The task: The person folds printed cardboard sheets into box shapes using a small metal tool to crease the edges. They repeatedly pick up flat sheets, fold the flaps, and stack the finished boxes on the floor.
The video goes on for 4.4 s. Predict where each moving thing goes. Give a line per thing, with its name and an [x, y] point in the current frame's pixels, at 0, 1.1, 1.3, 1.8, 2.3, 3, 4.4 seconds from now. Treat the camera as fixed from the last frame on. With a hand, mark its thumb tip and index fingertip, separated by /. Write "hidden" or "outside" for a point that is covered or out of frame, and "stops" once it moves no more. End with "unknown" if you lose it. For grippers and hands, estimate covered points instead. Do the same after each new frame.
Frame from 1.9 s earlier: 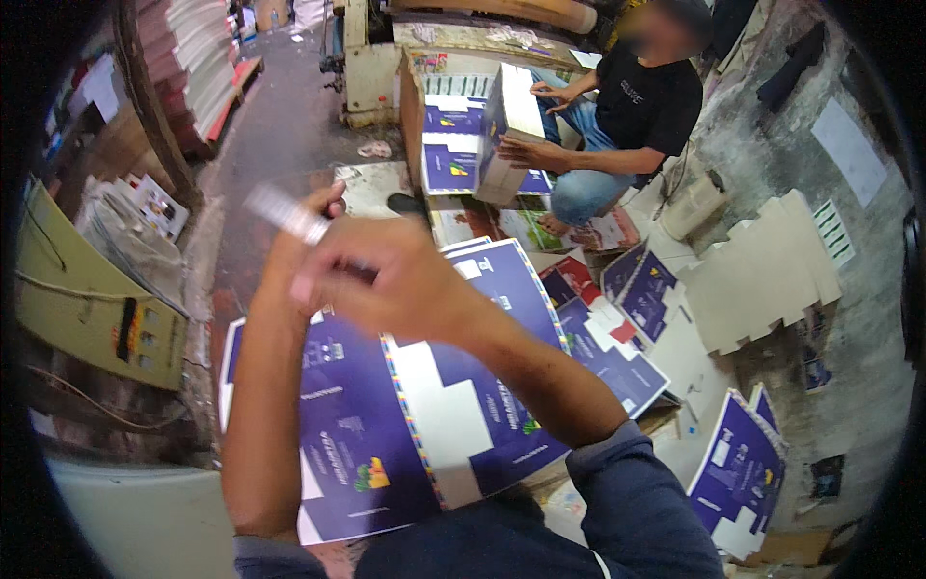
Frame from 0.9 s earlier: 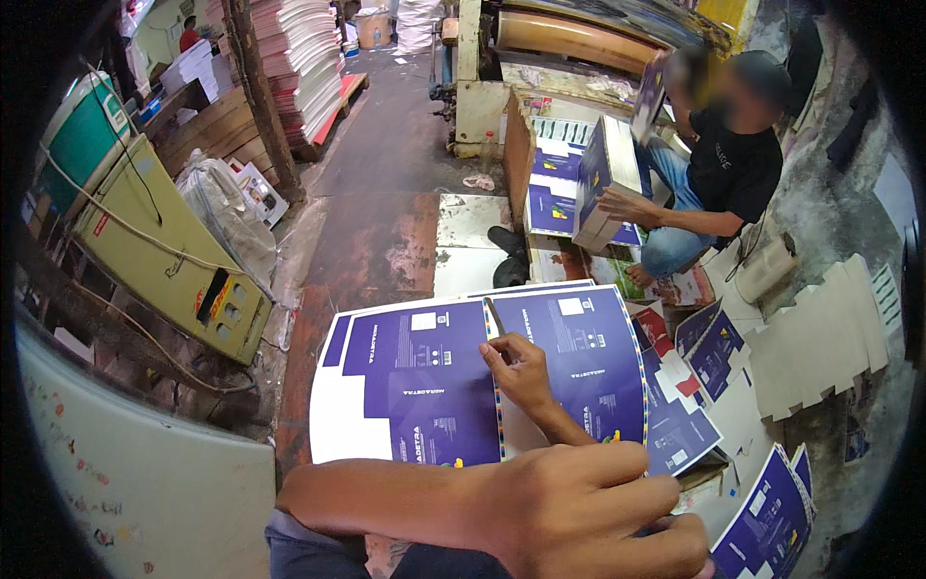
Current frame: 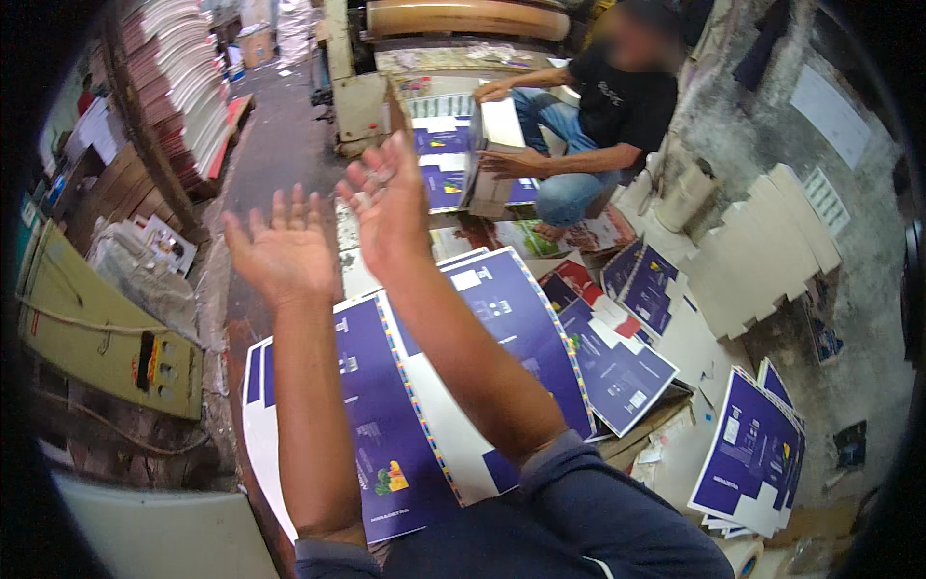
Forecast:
small metal blade: [376, 181] [382, 257] [432, 291] [433, 370] [430, 395] hidden [486, 421]
purple printed cardboard sheet: [420, 391] [420, 391] [407, 398] [405, 405] [406, 405] [409, 390] [415, 390]
left hand: [236, 208]/[268, 208] [267, 337]/[273, 340] [266, 411]/[250, 411] [297, 486]/[265, 480] [317, 509]/[286, 507] [329, 490]/[304, 467] [325, 492]/[305, 468]
right hand: [385, 142]/[377, 141] [380, 295]/[375, 287] [435, 323]/[430, 315] [447, 396]/[437, 381] [451, 421]/[438, 402] [549, 188]/[551, 143] [529, 452]/[496, 439]

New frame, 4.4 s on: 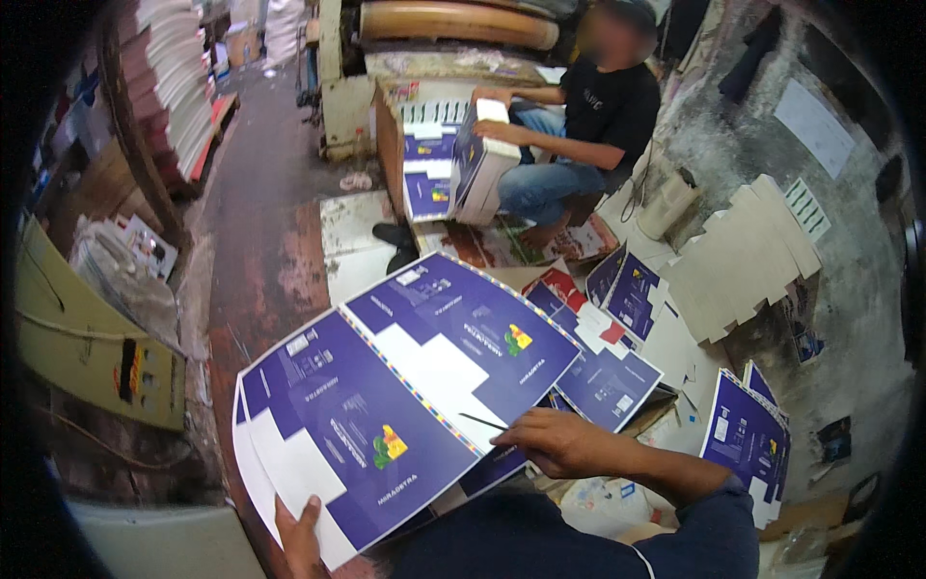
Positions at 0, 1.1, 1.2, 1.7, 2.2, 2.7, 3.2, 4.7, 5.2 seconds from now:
small metal blade: [482, 423] hidden hidden hidden [363, 130] hidden hidden hidden hidden
purple printed cardboard sheet: [405, 394] [440, 381] [432, 379] [396, 374] [399, 361] [435, 372] [458, 309] [442, 371] [465, 356]
left hand: [317, 500]/[294, 476] [340, 477]/[327, 462] [337, 477]/[323, 463] [324, 467]/[314, 460] [322, 459]/[315, 457] [320, 433]/[320, 433] [329, 428]/[328, 427] [325, 419]/[335, 433] [330, 409]/[335, 427]
right hand: [525, 453]/[493, 441] [381, 541]/[354, 518] [325, 485]/[294, 440] [310, 159]/[346, 114] [330, 159]/[344, 146] [306, 291]/[303, 249] unknown

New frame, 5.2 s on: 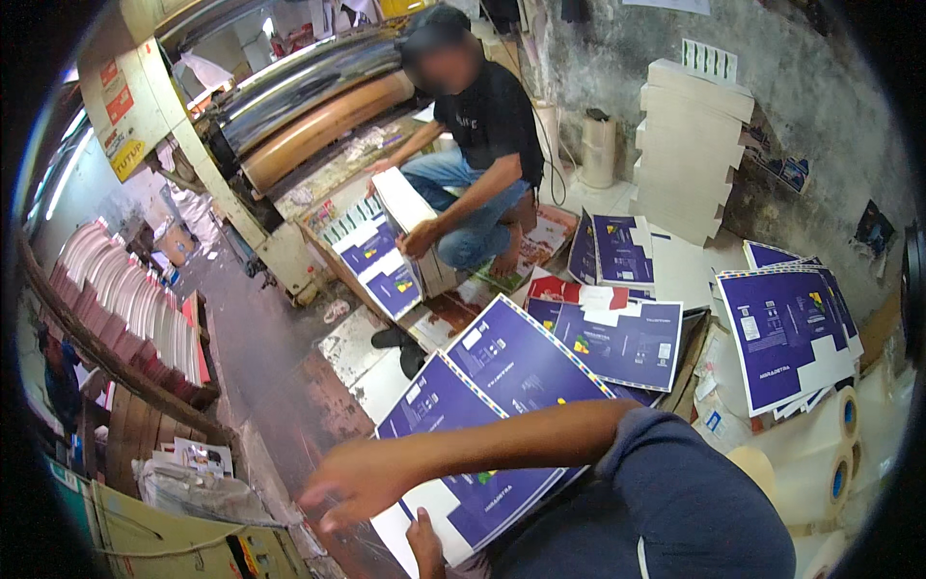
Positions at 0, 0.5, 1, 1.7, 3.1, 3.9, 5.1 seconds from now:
purple printed cardboard sheet: [492, 413] [466, 449] [473, 407] [769, 294] [746, 310] stops
purple printed cardboard sheet: [356, 513] [356, 513] [356, 513] [356, 513] [428, 505] [428, 473] [438, 476]
left hand: [417, 514]/[431, 524] [426, 524]/[443, 518] [472, 490]/[481, 481] [677, 401]/[674, 380] [401, 578]/[390, 578] [417, 536]/[409, 526] [408, 533]/[402, 528]
right hand: [339, 528]/[322, 505] [487, 418]/[492, 388] [510, 405]/[512, 392] [870, 244]/[866, 244] [514, 361]/[519, 365] [538, 402]/[538, 407] [534, 481]/[490, 485]

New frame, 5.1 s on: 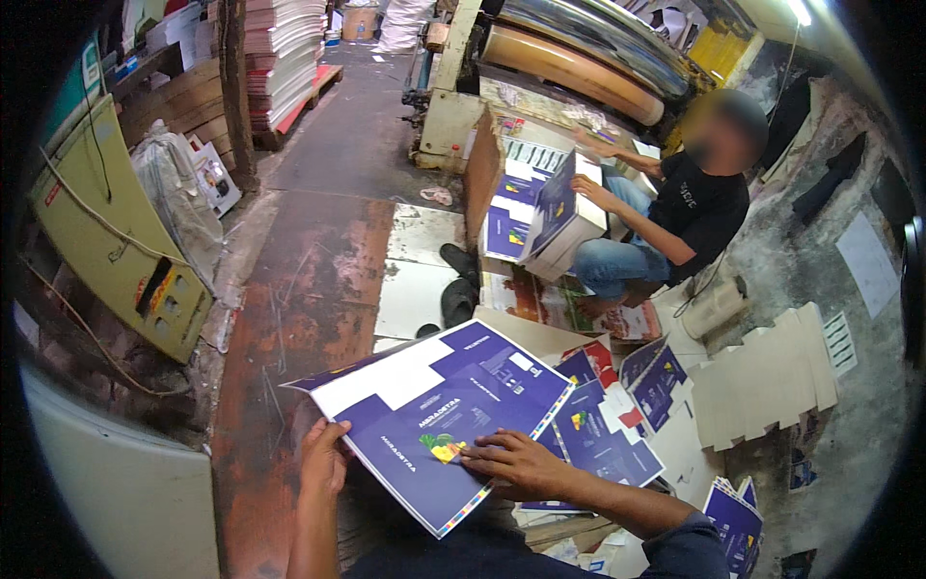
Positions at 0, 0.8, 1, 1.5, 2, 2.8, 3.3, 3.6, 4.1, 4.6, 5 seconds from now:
small metal blade: hidden [426, 466] [411, 463] [404, 446] [397, 405] [401, 408] [395, 417] [385, 421] [388, 426] stops
purple printed cardboard sheet: [441, 413] [436, 419] [433, 416] [433, 408] [437, 391] [421, 389] [422, 393] [430, 399] stops
left hand: [344, 423]/[343, 412] [348, 453]/[340, 429] [342, 451]/[333, 425] [343, 443]/[338, 420] [399, 462]/[372, 435] [408, 454]/[363, 425] [396, 464]/[354, 430] [382, 459]/[330, 433] [392, 474]/[331, 446] stops
right hand: [492, 488]/[464, 459] [462, 510]/[435, 482] [456, 512]/[425, 479] [446, 505]/[421, 452] [418, 472]/[414, 412] [425, 468]/[416, 414] [419, 472]/[409, 423] [409, 473]/[399, 435] [417, 478]/[401, 442] [428, 494]/[402, 444] [423, 482]/[399, 448]

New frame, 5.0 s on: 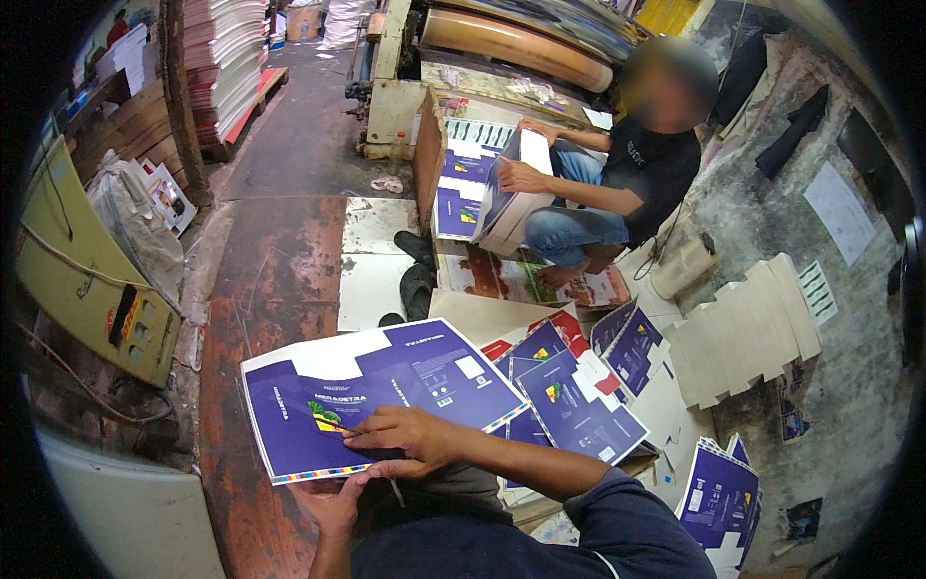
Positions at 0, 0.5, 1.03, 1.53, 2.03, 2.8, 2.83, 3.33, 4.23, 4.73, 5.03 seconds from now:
small metal blade: [333, 427] [360, 400] [428, 421] [469, 454] [436, 443] [394, 475] [394, 474] [408, 492] [436, 405] [408, 448] [376, 466]
purple printed cardboard sheet: [376, 394] [384, 410] [408, 380] [433, 403] [429, 403] [425, 407] [424, 407] [425, 405] [405, 408] [401, 403] [398, 402]
left hand: [356, 473]/[296, 447] [329, 507]/[309, 482] [464, 490]/[440, 461] [365, 452]/[368, 439] [389, 451]/[386, 448] [384, 462]/[382, 456] [384, 462]/[382, 456] [385, 459]/[382, 452] [443, 495]/[441, 489] [355, 456]/[348, 450] [357, 459]/[349, 451]
right hand: [378, 474]/[351, 442] [395, 417]/[390, 406] [457, 430]/[452, 419] [492, 463]/[483, 454] [463, 465]/[446, 450] [426, 490]/[407, 475] [426, 490]/[407, 475] [432, 506]/[417, 493] [457, 429]/[446, 416] [435, 456]/[423, 447] [411, 474]/[390, 463]

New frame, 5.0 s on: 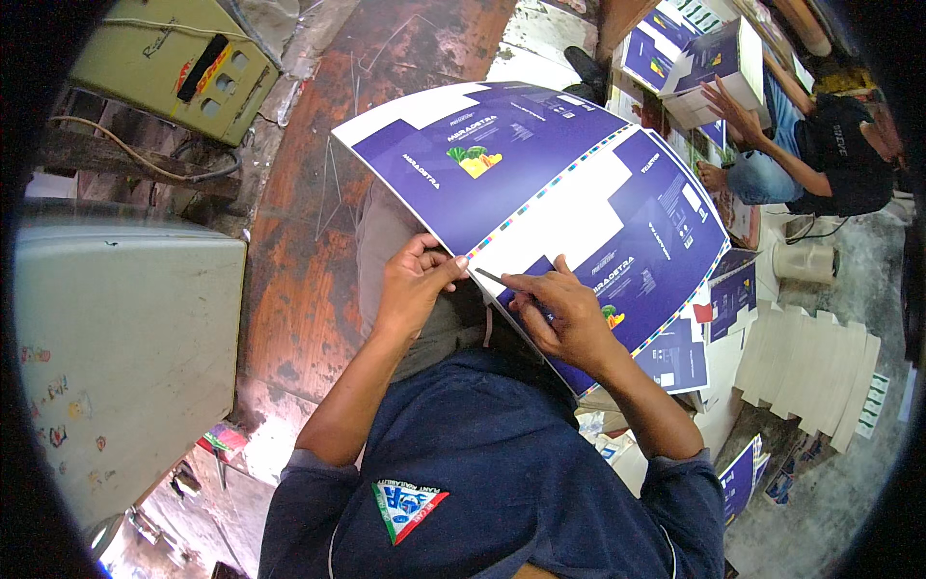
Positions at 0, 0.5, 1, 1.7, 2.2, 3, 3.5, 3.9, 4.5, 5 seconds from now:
small metal blade: [489, 275] [486, 277] [492, 293] [538, 351] [554, 304] [567, 275] [575, 285] [604, 276] [421, 247] [411, 246]
purple printed cardboard sheet: [547, 207] [545, 208] [545, 205] [545, 205] [545, 206] [548, 200] [545, 202] [526, 188] [516, 198] [513, 198]
thin trimmed strip: hidden hidden hidden hidden hidden [450, 296] [383, 221] [335, 166] [343, 223] [348, 219]
left hand: [463, 258]/[453, 244] [464, 257]/[453, 243] [463, 255]/[451, 240] [460, 252]/[451, 235] [476, 266]/[461, 248] [416, 253]/[406, 230] [356, 177]/[361, 184] [390, 175]/[382, 172] [399, 231]/[394, 224] [400, 230]/[395, 226]
right hand: [527, 303]/[510, 279] [521, 309]/[505, 280] [519, 321]/[506, 297] [556, 366]/[551, 356] [591, 316]/[576, 308] [594, 303]/[582, 290] [598, 309]/[590, 299] [619, 306]/[617, 286] [466, 272]/[437, 247] [456, 269]/[432, 244]

